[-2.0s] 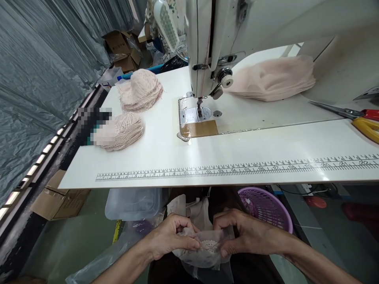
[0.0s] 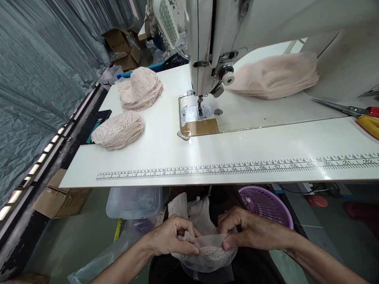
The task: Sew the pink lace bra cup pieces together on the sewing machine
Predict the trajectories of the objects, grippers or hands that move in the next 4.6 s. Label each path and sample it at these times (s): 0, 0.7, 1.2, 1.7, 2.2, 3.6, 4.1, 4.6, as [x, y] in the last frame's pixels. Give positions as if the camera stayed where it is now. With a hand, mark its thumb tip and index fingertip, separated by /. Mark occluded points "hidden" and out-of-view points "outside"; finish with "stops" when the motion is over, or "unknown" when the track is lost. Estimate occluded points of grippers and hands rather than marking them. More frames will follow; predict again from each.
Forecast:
pink lace bra cup with mesh lining: [207, 254] [206, 248] [206, 247] [204, 243] [203, 245] [206, 243] [206, 247] [203, 241]
left hand: [203, 257]/[192, 247] [202, 249]/[190, 241] [203, 249]/[189, 241] [204, 234]/[186, 230] [207, 241]/[199, 233] [213, 246]/[198, 239] [211, 245]/[211, 244] [210, 230]/[205, 236]
right hand: [221, 248]/[223, 254] [220, 252]/[226, 245] [215, 242]/[224, 245] [214, 235]/[218, 237] [211, 235]/[220, 238] [216, 245]/[222, 237] [215, 241]/[222, 244] [214, 233]/[213, 228]

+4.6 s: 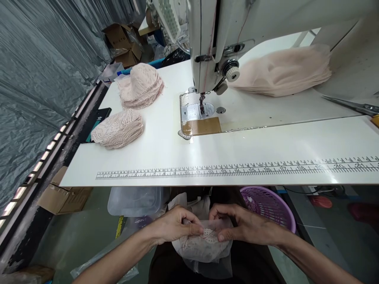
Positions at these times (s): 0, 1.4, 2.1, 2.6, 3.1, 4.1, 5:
pink lace bra cup with mesh lining: [203, 244] [209, 232] [224, 240] [226, 233] [231, 240] [233, 249] [226, 244]
left hand: [210, 233]/[206, 238] [220, 239]/[210, 224] [247, 233]/[229, 234] [248, 227]/[225, 229] [253, 235]/[237, 237] [252, 249]/[225, 249] [232, 221]/[204, 234]
right hand: [215, 236]/[214, 230] [236, 211]/[231, 210] [262, 233]/[265, 251] [296, 230]/[278, 229] [274, 222]/[272, 234] [248, 253]/[255, 255] [238, 245]/[249, 251]

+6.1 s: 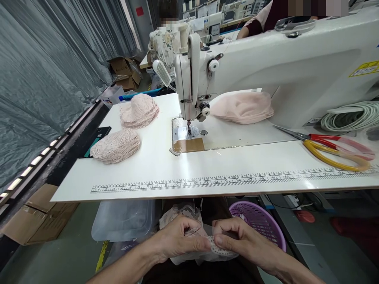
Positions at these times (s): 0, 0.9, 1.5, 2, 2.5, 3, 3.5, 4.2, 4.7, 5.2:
pink lace bra cup with mesh lining: [207, 248] [206, 248] [211, 252] [210, 268] [204, 275] [194, 204] [177, 160] [179, 147] [178, 142] [178, 141]
left hand: [216, 243]/[203, 248] [206, 226]/[192, 244] [219, 250]/[212, 252] [218, 278]/[215, 276] outside [210, 201]/[199, 195] [181, 139]/[178, 144] [176, 136]/[182, 130] [181, 134]/[183, 136] [178, 131]/[181, 134]
right hand: [212, 239]/[226, 249] [216, 236]/[232, 248] [219, 243]/[231, 255] outside/[228, 283] [214, 255]/[204, 250] [204, 196]/[198, 192] unknown

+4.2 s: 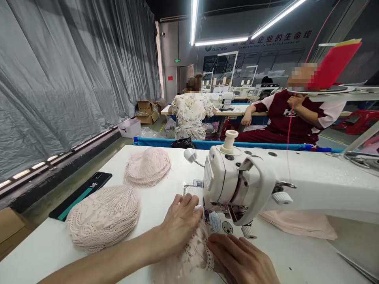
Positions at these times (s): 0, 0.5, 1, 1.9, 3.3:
pink lace bra cup with mesh lining: [194, 254] [193, 241] [192, 237] [186, 220] hidden
left hand: [190, 221]/[200, 214] [199, 223]/[200, 228] [194, 216]/[198, 223] [204, 233]/[201, 244] unknown
right hand: [220, 258]/[209, 249] [222, 246]/[209, 233] [218, 244]/[208, 233] [222, 254]/[209, 244] unknown

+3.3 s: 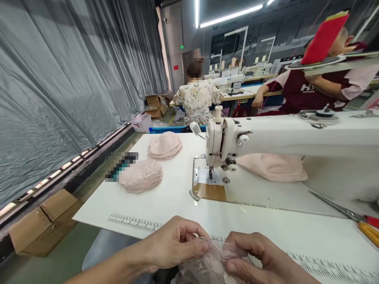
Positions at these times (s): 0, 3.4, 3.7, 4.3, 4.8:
pink lace bra cup with mesh lining: [210, 264] outside outside outside outside
left hand: [216, 245]/[210, 257] outside outside outside outside
right hand: [220, 262]/[233, 274] outside outside outside outside

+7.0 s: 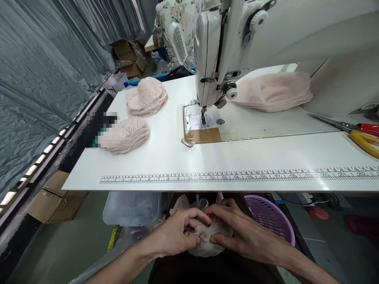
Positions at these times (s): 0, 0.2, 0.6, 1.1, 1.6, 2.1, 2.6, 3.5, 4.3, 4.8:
pink lace bra cup with mesh lining: [206, 239] [208, 242] [212, 251] [210, 236] [212, 238] [210, 235] [219, 237] [216, 246] [216, 247] [214, 242]
left hand: [201, 245]/[211, 226] [196, 241]/[207, 226] [212, 251]/[206, 244] [211, 244]/[203, 238] [212, 242]/[203, 236] [208, 239]/[194, 232] [216, 239]/[202, 231] [214, 246]/[209, 241] [224, 250]/[217, 248] [215, 243]/[206, 241]
right hand: [215, 237]/[205, 223] [216, 239]/[218, 235] [211, 241]/[217, 244] [225, 251]/[220, 215] [233, 234]/[235, 237] [220, 234]/[219, 213] [237, 220]/[244, 227] [223, 252]/[232, 248] [224, 251]/[225, 249] [232, 254]/[236, 243]

